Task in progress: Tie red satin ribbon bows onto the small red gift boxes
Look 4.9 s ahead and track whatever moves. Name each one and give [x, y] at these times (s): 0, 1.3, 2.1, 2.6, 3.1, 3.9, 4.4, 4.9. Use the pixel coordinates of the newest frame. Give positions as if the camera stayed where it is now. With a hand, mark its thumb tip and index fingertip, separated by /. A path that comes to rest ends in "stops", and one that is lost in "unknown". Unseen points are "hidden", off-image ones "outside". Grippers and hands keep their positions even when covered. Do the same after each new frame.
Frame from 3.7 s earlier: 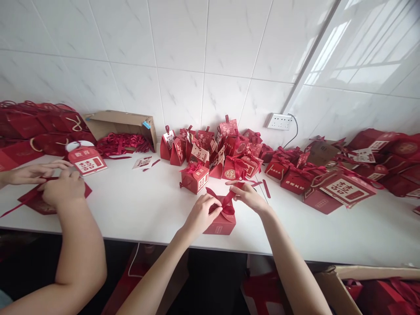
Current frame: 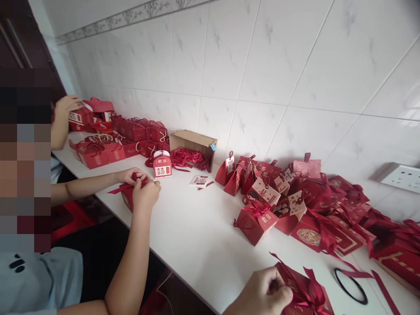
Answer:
small red gift box with satin bow: [303, 296] hidden hidden [305, 314] [304, 312] [312, 310] outside outside

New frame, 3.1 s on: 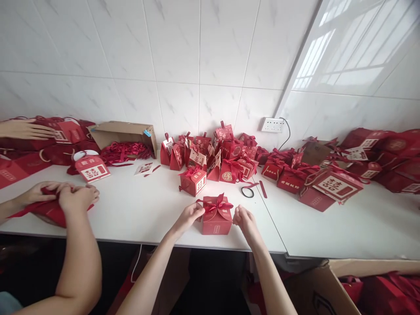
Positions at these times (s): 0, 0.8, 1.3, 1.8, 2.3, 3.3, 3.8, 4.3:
small red gift box with satin bow: [216, 216] [218, 213] [225, 215] [226, 211] [246, 217] [248, 232] [254, 240] [307, 239]
left hand: [205, 207]/[202, 213] [147, 216]/[152, 208] unknown
right hand: [239, 203]/[239, 216] [237, 213]/[240, 203] [223, 224]/[237, 203] [228, 226]/[241, 194] [249, 237]/[266, 200] [254, 263]/[290, 221] [260, 266]/[300, 226] [354, 259]/[314, 230]

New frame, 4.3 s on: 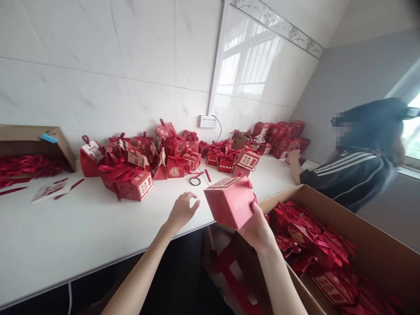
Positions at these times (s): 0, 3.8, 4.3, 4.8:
small red gift box with ribbon and cord handles: [135, 185] [135, 185] [132, 186] [162, 201]
left hand: [198, 200]/[198, 200] [174, 214]/[180, 210] [59, 232]/[78, 229] [56, 236]/[85, 223]

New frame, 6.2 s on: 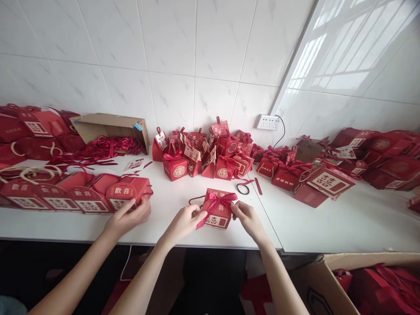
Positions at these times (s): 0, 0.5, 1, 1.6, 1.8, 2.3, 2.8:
small red gift box with ribbon and cord handles: [217, 209] [219, 215] [219, 215] [218, 213] [217, 213] [199, 142] [175, 153]
left hand: [139, 197]/[143, 200] [163, 186]/[168, 184] [217, 145]/[225, 145] [218, 199]/[215, 202] [179, 202]/[180, 201] [121, 212]/[118, 209] unknown
right hand: [232, 202]/[237, 214] [277, 186]/[280, 193] [244, 147]/[229, 157] [223, 197]/[220, 199] [222, 222]/[220, 194] [197, 145]/[207, 128] [173, 160]/[185, 147]

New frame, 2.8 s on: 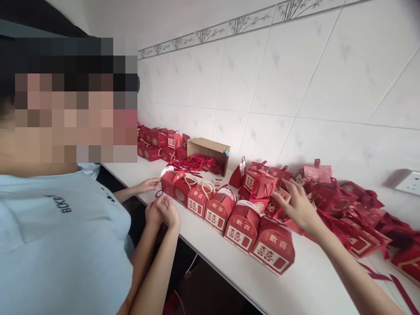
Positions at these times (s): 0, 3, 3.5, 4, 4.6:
small red gift box with ribbon and cord handles: [260, 184] [260, 184] [261, 180] [285, 258] [297, 280]

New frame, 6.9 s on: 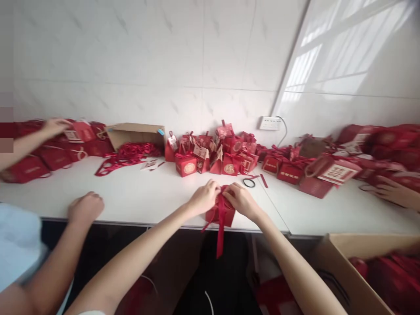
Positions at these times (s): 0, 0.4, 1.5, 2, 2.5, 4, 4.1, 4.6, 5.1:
small red gift box with ribbon and cord handles: [221, 210] [226, 208] [227, 210] [227, 210] [227, 210] [230, 206] stops

